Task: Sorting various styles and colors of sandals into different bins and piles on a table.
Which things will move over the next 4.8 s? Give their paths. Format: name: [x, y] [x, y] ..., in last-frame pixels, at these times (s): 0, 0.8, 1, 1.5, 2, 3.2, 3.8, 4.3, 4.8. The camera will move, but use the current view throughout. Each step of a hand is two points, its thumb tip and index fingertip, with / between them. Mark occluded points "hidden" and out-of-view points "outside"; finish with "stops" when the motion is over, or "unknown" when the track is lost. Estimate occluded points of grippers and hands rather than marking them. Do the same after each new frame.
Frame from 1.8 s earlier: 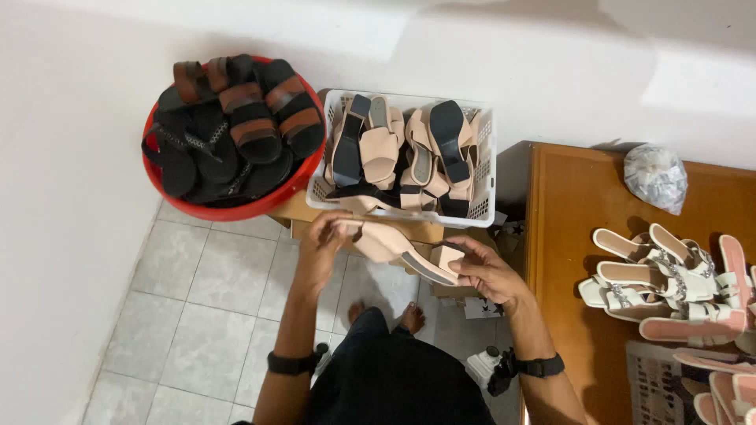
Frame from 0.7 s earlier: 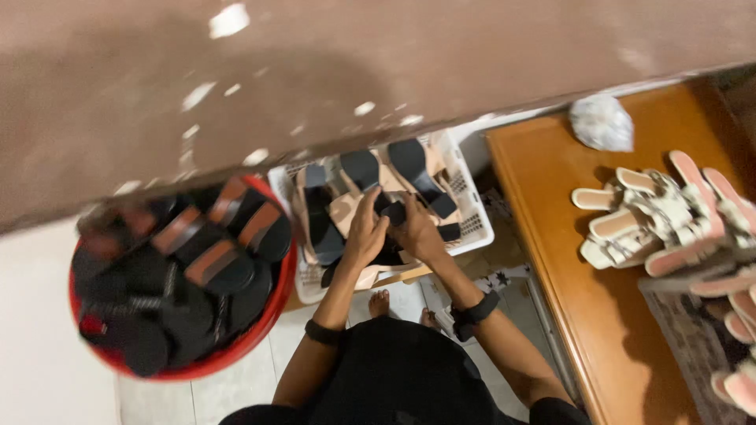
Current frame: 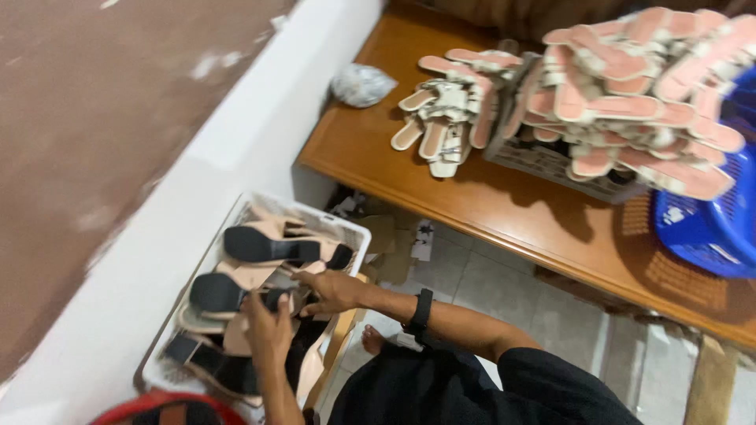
beige block-heel sandal with black sole: [240, 295] [288, 286] stops
white rhinestone slide sandal: [706, 54] [706, 54] [706, 54] [706, 54] [706, 54] [728, 18] [672, 46] [608, 114] [584, 162]
left hand: [285, 298]/[253, 289] [459, 262]/[444, 235] [533, 256]/[518, 230] [625, 237]/[616, 210] [621, 121]/[622, 105] [633, 99]/[627, 87] [685, 85]/[648, 43] [604, 141]/[603, 126] [585, 177]/[580, 158]
right hand: [306, 316]/[294, 275] [507, 265]/[504, 232] [578, 274]/[575, 243] [668, 265]/[670, 242] [697, 119]/[698, 104] [698, 60]/[704, 47] [661, 112]/[680, 97] [656, 109]/[673, 88] [640, 136]/[632, 137]

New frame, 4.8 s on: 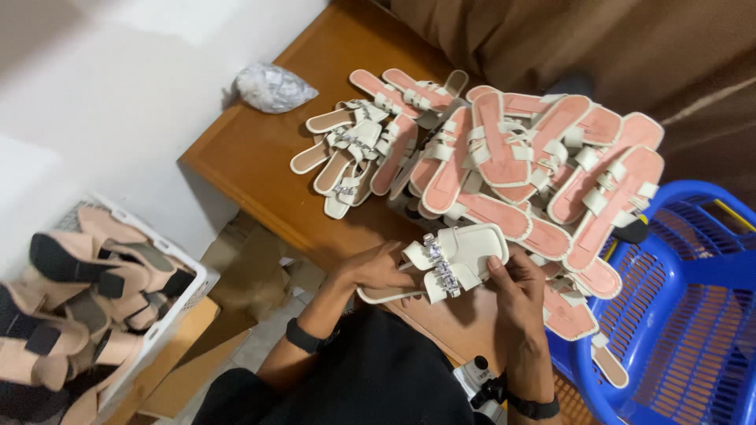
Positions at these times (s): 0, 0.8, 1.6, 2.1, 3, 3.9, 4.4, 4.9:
white rhinestone slide sandal: [435, 264] [438, 300] [454, 352] [417, 390] [585, 407] [611, 338] [615, 317] [618, 316]
white rhinestone slide sandal: [606, 359] [606, 359] [606, 359] [606, 359] [606, 359] [606, 359] [606, 359] [609, 333]
left hand: [418, 288]/[428, 261] [421, 357]/[407, 337] outside/[432, 411] outside [561, 401]/[566, 382] [637, 378]/[635, 345] [628, 342]/[629, 299] [629, 337]/[638, 298]
right hand: [492, 260]/[487, 257] [503, 296]/[493, 286] [524, 353]/[522, 353] [483, 424]/[478, 384] outside outside [639, 310]/[639, 304] [604, 299]/[606, 283]

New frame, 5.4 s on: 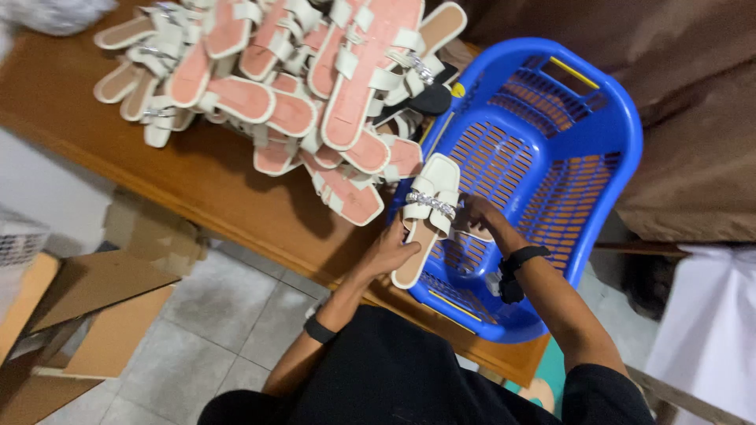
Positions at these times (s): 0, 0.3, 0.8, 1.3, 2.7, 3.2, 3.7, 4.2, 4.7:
white rhinestone slide sandal: [425, 220] [421, 248] [365, 318] outside outside outside outside outside outside
white rhinestone slide sandal: [467, 224] [469, 219] [470, 230] [260, 379] outside outside outside outside outside
left hand: [417, 244]/[412, 207] [415, 272]/[411, 235] [377, 345]/[353, 306] outside outside outside outside outside outside
right hand: [463, 216]/[458, 201] [446, 220]/[447, 202] [478, 217]/[472, 199] [282, 388]/[266, 371] outside outside outside outside outside

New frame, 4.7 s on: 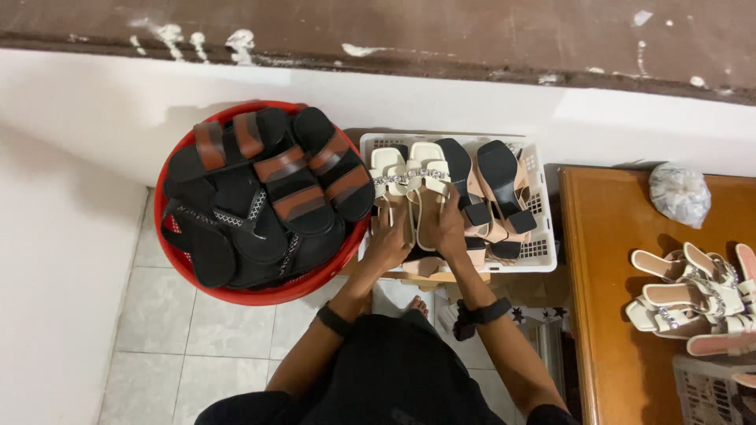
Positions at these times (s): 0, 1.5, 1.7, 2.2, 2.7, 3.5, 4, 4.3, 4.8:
white rhinestone slide sandal: [429, 195] [411, 187] stops
left hand: [409, 247]/[403, 208] [480, 289]/[491, 266] [525, 320]/[539, 300] outside outside outside outside outside outside
right hand: [432, 210]/[450, 184] [527, 324]/[551, 309] [565, 363]/[590, 348] outside outside outside outside outside outside

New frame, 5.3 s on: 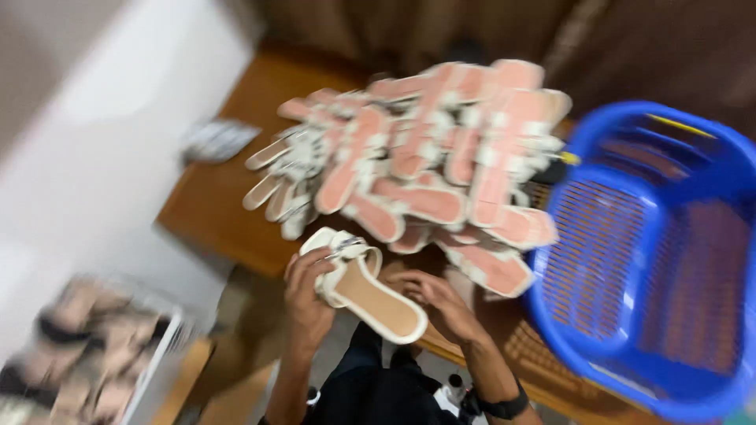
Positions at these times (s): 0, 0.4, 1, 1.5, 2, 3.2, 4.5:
white rhinestone slide sandal: [361, 287] [270, 358] outside outside [32, 367] [28, 372] [44, 357]
left hand: [339, 285]/[331, 266] [219, 389]/[215, 355] outside outside outside outside outside/[110, 406]
right hand: [424, 283]/[393, 275] [306, 381]/[289, 344] [119, 418]/[106, 401] outside outside outside outside/[219, 401]

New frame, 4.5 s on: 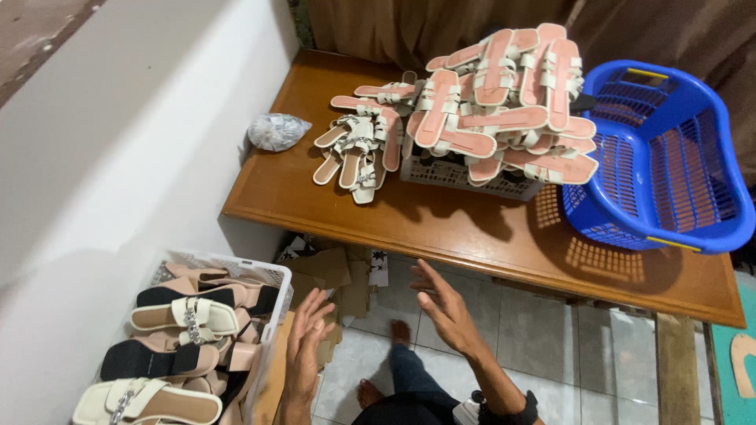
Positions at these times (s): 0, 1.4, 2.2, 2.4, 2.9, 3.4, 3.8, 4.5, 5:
white rhinestone slide sandal: [561, 83] [561, 83] [584, 52] [608, 56] [511, 169] [435, 255] [375, 283] [249, 341] [219, 266]
left hand: [318, 319]/[317, 291] [516, 124]/[506, 105] [512, 112]/[513, 102] [511, 116]/[513, 112] [479, 153]/[471, 146] [390, 251]/[387, 252] [334, 345]/[322, 331] [276, 395]/[258, 378] [236, 314]/[219, 312]
right hand: [419, 297]/[419, 261] [565, 114]/[574, 95] [569, 75]/[595, 58] [602, 74]/[615, 54] [542, 188]/[530, 171] [473, 255]/[453, 246] [401, 246]/[393, 228] [285, 369]/[267, 337] [249, 275]/[230, 255]

